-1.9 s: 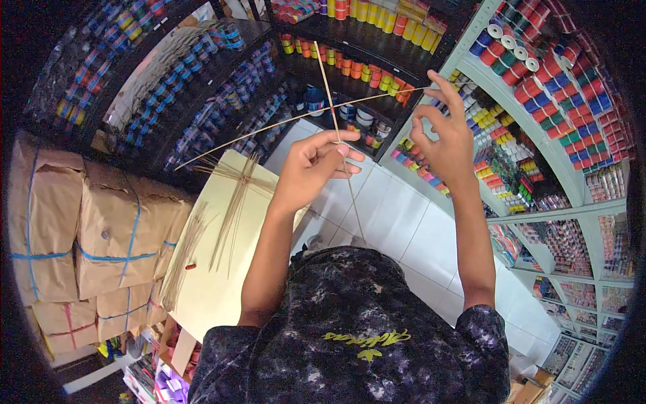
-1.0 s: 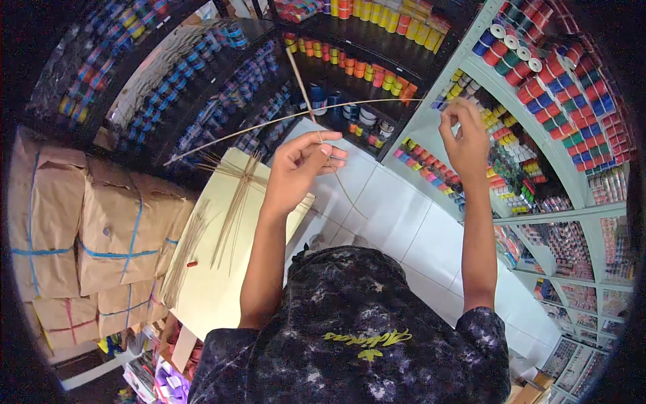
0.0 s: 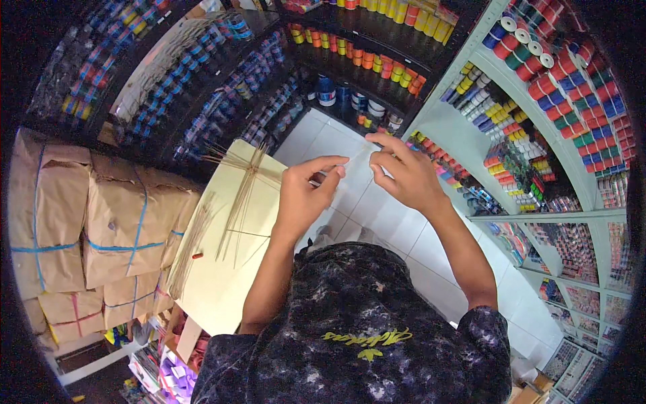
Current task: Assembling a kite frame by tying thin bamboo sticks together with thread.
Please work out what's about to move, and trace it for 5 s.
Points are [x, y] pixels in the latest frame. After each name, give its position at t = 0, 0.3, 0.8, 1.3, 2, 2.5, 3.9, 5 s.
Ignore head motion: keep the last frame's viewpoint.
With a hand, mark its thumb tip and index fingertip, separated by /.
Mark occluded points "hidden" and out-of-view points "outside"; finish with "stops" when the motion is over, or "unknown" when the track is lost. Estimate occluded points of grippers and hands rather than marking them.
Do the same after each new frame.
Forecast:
crossed bamboo kite frame: [264, 235] [263, 238] [260, 239] [264, 231] [257, 217] [255, 214] [258, 224] [257, 230]
thin white thread: [360, 161] [355, 171] [351, 175] [353, 180] [352, 185] [350, 184] [351, 183] [353, 190]
left hand: [342, 172]/[344, 163] [337, 182]/[342, 174] [334, 187]/[339, 179] [340, 189]/[344, 178] [345, 183]/[350, 185] [346, 187]/[349, 185] [344, 182]/[348, 182] [346, 189]/[350, 191]
right hand: [377, 170]/[378, 163] [373, 172]/[373, 169] [368, 176]/[369, 172] [363, 183]/[362, 175] [361, 186]/[358, 178] [360, 189]/[359, 180] stops

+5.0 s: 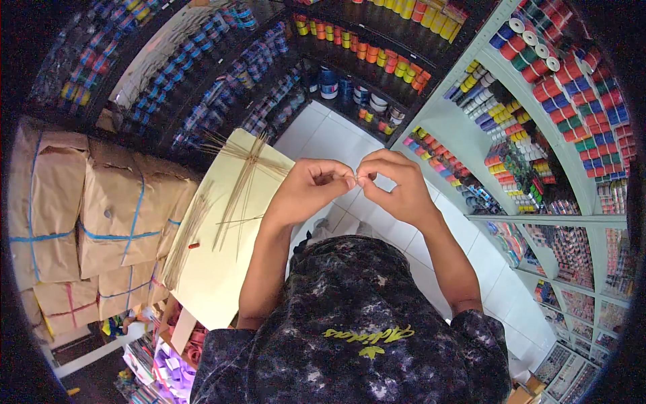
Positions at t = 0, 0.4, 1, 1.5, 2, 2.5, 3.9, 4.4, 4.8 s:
crossed bamboo kite frame: [257, 219] [263, 209] [257, 226] [254, 225] [255, 224] [239, 232] [251, 239] [249, 237] [262, 223]
thin white thread: [357, 182] [354, 182] [354, 181] [353, 177] [352, 169] [351, 168] [342, 176] [346, 177] [356, 165]
left hand: [350, 180]/[354, 182] [348, 185]/[350, 187] [347, 180]/[350, 178] [345, 175]/[349, 172] [338, 164]/[340, 165] [316, 158]/[318, 158] [336, 178]/[338, 178] [329, 169]/[331, 169] [347, 159]/[348, 159]
right hand: [365, 184]/[363, 176] [364, 187]/[364, 181] [361, 187]/[360, 177] [358, 183]/[356, 174] [360, 174]/[362, 174] [385, 177]/[386, 175] [346, 188]/[349, 169] [361, 184]/[361, 182] [362, 169]/[362, 167]

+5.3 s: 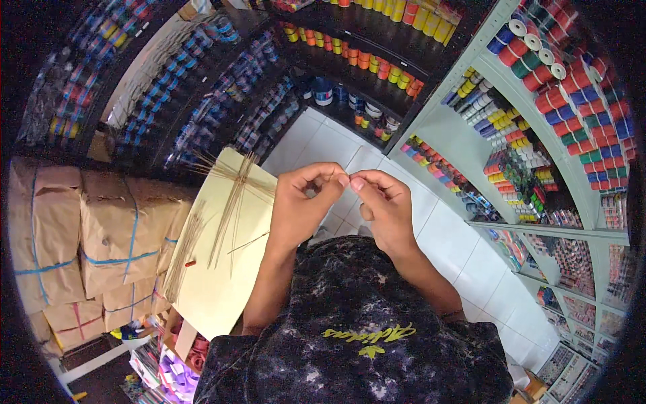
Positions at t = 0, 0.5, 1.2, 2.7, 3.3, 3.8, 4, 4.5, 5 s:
crossed bamboo kite frame: [259, 237] [272, 223] [254, 255] [245, 268] [243, 281] [237, 276] stops
thin white thread: [350, 181] [365, 174] [343, 198] [328, 219] [325, 228] [324, 233] [326, 236] stops
left hand: [343, 181]/[345, 181] [357, 177]/[358, 173] [333, 202]/[336, 192] [321, 222]/[320, 216] [316, 231]/[317, 222] [318, 237]/[318, 223] [320, 240]/[322, 225] [320, 239]/[323, 230] [319, 239]/[321, 230]
right hand: [354, 181]/[349, 180] [369, 168]/[365, 171] [347, 198]/[344, 199] [331, 217]/[331, 213] [329, 226]/[325, 228] [328, 232]/[322, 231] [330, 233]/[322, 230] [332, 234]/[323, 230] [338, 235]/[335, 235]

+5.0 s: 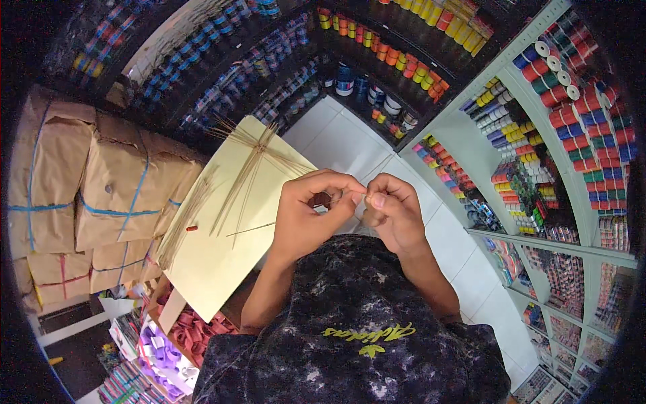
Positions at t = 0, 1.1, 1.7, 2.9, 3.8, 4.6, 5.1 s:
thin white thread: [366, 196] [362, 194] [365, 186] [357, 183] [358, 185] [359, 191] [360, 193]
left hand: [355, 197]/[359, 188] [346, 189]/[350, 180] [348, 189]/[351, 182] [350, 180]/[352, 176] [354, 188]/[357, 175] [352, 194]/[356, 186] [347, 192]/[348, 183]
right hand: [373, 197]/[369, 197] [371, 198]/[369, 198] [373, 185]/[373, 186] [359, 186]/[355, 187] [365, 183]/[361, 183] [362, 193]/[361, 194] [367, 194]/[366, 196]

